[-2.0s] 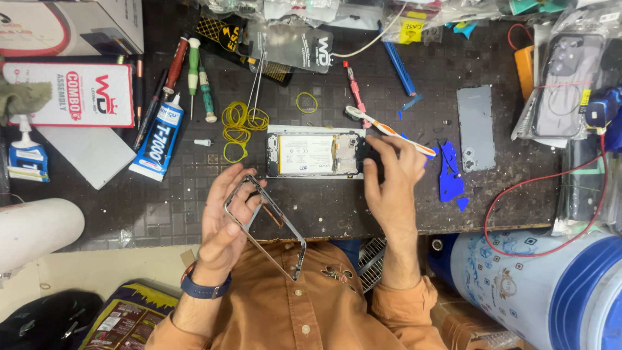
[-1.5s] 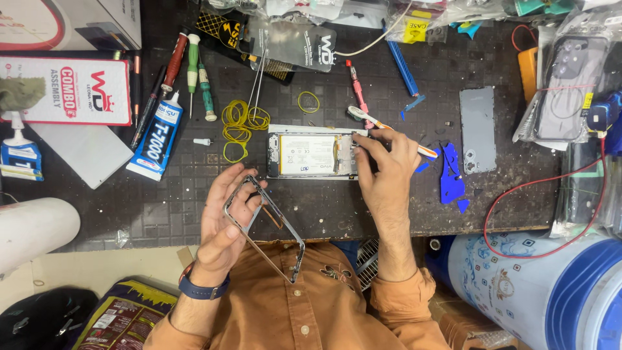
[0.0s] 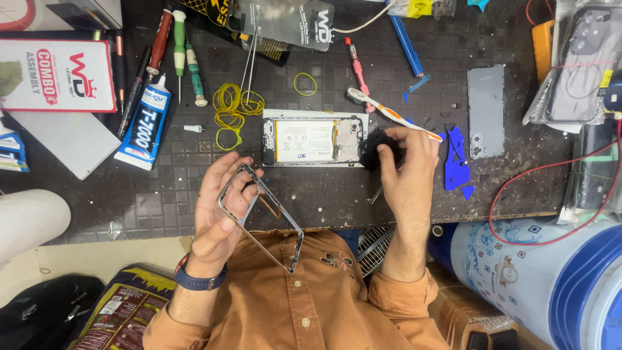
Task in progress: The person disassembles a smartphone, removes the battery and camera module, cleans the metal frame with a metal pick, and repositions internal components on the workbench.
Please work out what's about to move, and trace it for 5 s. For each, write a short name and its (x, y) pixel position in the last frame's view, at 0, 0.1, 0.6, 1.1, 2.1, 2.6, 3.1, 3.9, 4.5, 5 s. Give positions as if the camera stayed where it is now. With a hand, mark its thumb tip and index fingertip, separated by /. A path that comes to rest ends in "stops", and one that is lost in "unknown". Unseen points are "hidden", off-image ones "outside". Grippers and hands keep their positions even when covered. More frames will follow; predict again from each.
metal phone frame: (260, 217) (261, 216) (274, 217) (275, 214) (272, 214) (283, 220) (297, 211) (301, 207) stops
black plastic motherboard cover: (377, 149) (376, 152) hidden hidden hidden (402, 179) (412, 176) stops
metal tweezers: (391, 173) (391, 173) (391, 173) (391, 173) (391, 173) (391, 173) (397, 164) (364, 171) (328, 162) (330, 166)
left hand: (229, 220)/(233, 153) (230, 219)/(233, 152) (251, 220)/(244, 157) (250, 219)/(241, 155) (248, 218)/(239, 153) (258, 242)/(235, 168) (262, 232)/(250, 173) (271, 161)/(250, 118) (278, 162)/(266, 121) (281, 163)/(265, 123)
right hand: (382, 148)/(390, 134) (387, 146)/(391, 136) (389, 174)/(375, 159) (356, 192)/(336, 165) (351, 193)/(337, 164) (418, 174)/(415, 163) (381, 179)/(396, 170) (351, 173)/(361, 168) (311, 166)/(321, 161) (313, 169)/(324, 166)

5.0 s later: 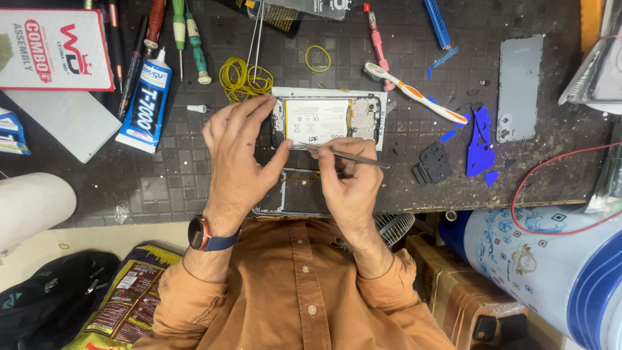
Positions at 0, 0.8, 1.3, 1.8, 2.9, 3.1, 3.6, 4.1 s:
metal tweezers: (344, 155) (364, 157) (383, 156) (391, 159) (397, 166) (392, 163) stops
left hand: (289, 145)/(272, 101) (290, 144)/(272, 101) (290, 144)/(273, 102) (290, 144)/(273, 102) (330, 151)/(335, 125) (337, 147)/(332, 102) (340, 149)/(335, 104) (337, 143)/(333, 104)
right hand: (323, 152)/(336, 149) (340, 149)/(353, 149) (358, 147)/(372, 149) (366, 148)/(382, 149) (375, 152)/(386, 155) (364, 157)/(377, 156) (363, 153)/(373, 153) (363, 152)/(373, 152)

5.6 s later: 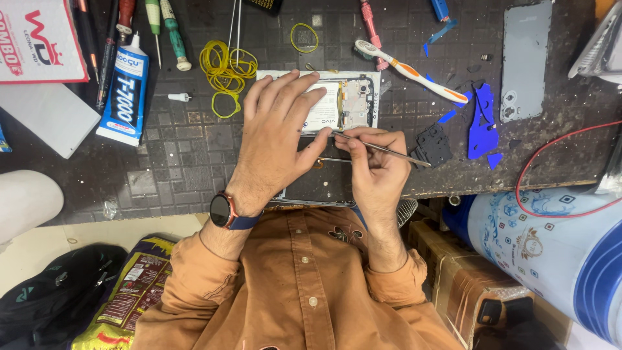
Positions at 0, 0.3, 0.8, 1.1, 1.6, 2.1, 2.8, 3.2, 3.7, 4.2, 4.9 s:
metal tweezers: (383, 149) (382, 149) (385, 147) (385, 147) (390, 155) (363, 129) (407, 140) (395, 138) stops
right hand: (353, 139)/(364, 138) (351, 139)/(363, 138) (356, 136)/(367, 135) (356, 137)/(368, 136) (376, 144)/(379, 142) (344, 129)/(357, 126) (382, 137)/(376, 128) (368, 134)/(371, 127) stops

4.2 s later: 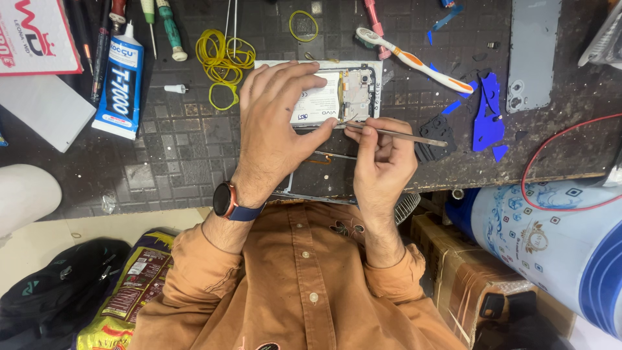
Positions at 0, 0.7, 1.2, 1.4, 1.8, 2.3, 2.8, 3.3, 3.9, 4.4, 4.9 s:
metal tweezers: (396, 134) (398, 133) (399, 136) (400, 136) (397, 138) (399, 139) (389, 138) (390, 139) (391, 140) (384, 140) (383, 141)
left hand: (331, 121)/(319, 82) (331, 121)/(319, 82) (332, 121)/(319, 83) (331, 121)/(318, 83) (331, 121)/(318, 83) (331, 124)/(318, 80) (326, 124)/(319, 78) (325, 124)/(319, 78) (322, 125)/(319, 82) (322, 125)/(319, 83) (317, 118)/(319, 80)
right hand: (368, 127)/(371, 122) (369, 127)/(372, 121) (369, 127)/(372, 123) (371, 127)/(374, 124) (367, 129)/(372, 125) (369, 130)/(372, 126) (361, 130)/(365, 126) (360, 130)/(364, 125) (360, 130)/(362, 126) (357, 132)/(359, 126) (354, 132)/(358, 127)

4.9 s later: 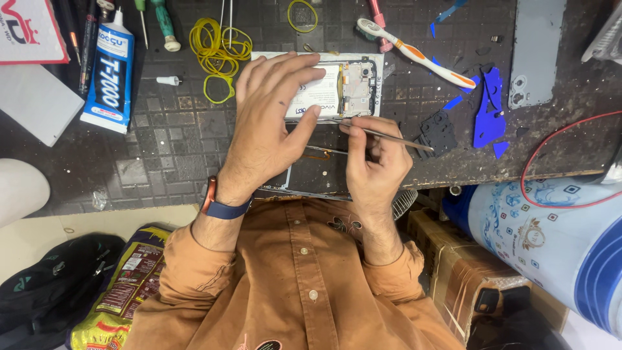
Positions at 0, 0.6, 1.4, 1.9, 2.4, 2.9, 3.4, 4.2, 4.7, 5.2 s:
black plastic motherboard cover: (435, 134) (435, 134) (435, 134) (435, 134) (435, 134) (435, 134) (435, 134) (437, 141) (433, 137) (405, 142)
metal tweezers: (384, 136) (375, 138) (370, 141) (368, 142) (367, 143) (458, 142) (515, 114) (509, 117) stops
left hand: (317, 111)/(319, 72) (316, 117)/(318, 73) (310, 116)/(318, 73) (311, 116)/(319, 72) (311, 115)/(318, 74) (316, 118)/(317, 73) (316, 116)/(317, 73) (317, 116)/(319, 73) (327, 117)/(319, 76) (334, 116)/(323, 74)
right hand: (354, 126)/(358, 121) (347, 128)/(348, 122) (343, 129)/(343, 122) (341, 130)/(342, 122) (339, 131)/(342, 122) (441, 148)/(421, 147) (501, 127)/(513, 128) (416, 156)/(455, 142) (436, 143)/(460, 139) (392, 159)/(375, 120)

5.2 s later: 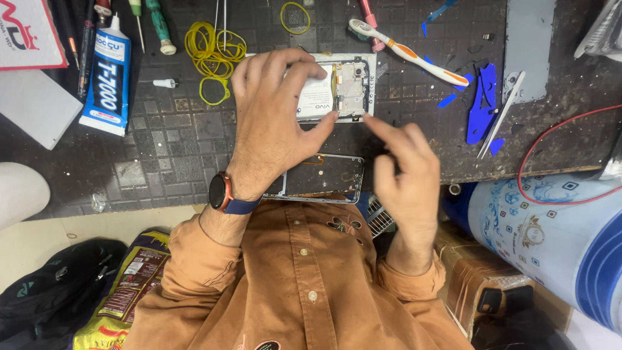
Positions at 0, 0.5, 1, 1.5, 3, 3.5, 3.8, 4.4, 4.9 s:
black plastic motherboard cover: (402, 140) (375, 145) (347, 150) (350, 158) (439, 121) stops
small camera module: (489, 36) (489, 36) (489, 36) (489, 36) (498, 39) (514, 35) (394, 75) (361, 70) (505, 122)
left hand: (330, 117)/(318, 76) (329, 115)/(318, 75) (331, 115)/(319, 75) (332, 126)/(339, 102) (326, 133)/(334, 102) (325, 131)/(331, 105) (326, 133)/(333, 105) (325, 133)/(332, 105) (328, 134)/(338, 105)
right hand: (389, 158)/(371, 119) (366, 156)/(347, 112) (362, 157)/(343, 119) (366, 155)/(345, 119) (499, 46)/(507, 30) (525, 42)/(526, 32) (401, 74)/(401, 62) (368, 78)/(370, 65) (503, 124)/(515, 116)

